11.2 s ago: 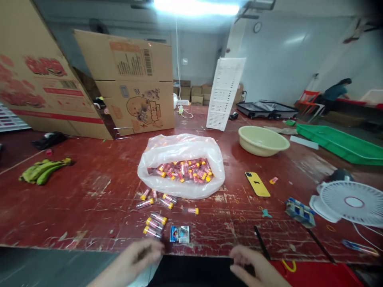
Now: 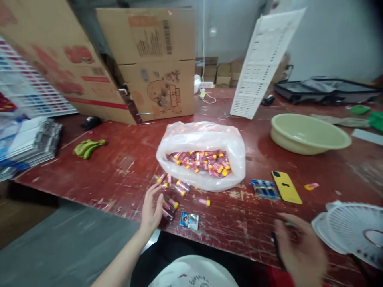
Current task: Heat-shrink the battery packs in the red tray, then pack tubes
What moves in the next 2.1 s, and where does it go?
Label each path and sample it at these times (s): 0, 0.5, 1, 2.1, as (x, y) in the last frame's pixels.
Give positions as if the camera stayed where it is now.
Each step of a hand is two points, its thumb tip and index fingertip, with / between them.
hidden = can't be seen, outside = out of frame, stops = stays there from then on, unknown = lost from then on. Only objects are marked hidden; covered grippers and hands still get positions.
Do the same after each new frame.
small blue battery pack: (190, 221) (190, 221) (189, 223) (219, 209)
bunch of yellow-capped tubes: (171, 195) (171, 195) (172, 199) (195, 199)
left hand: (161, 197)/(163, 188) (150, 184)/(149, 180) (164, 183)/(164, 172) (204, 198)/(197, 185)
right hand: (279, 227)/(285, 218) (206, 207)/(205, 198) (192, 229)/(188, 211) (218, 213)/(218, 202)

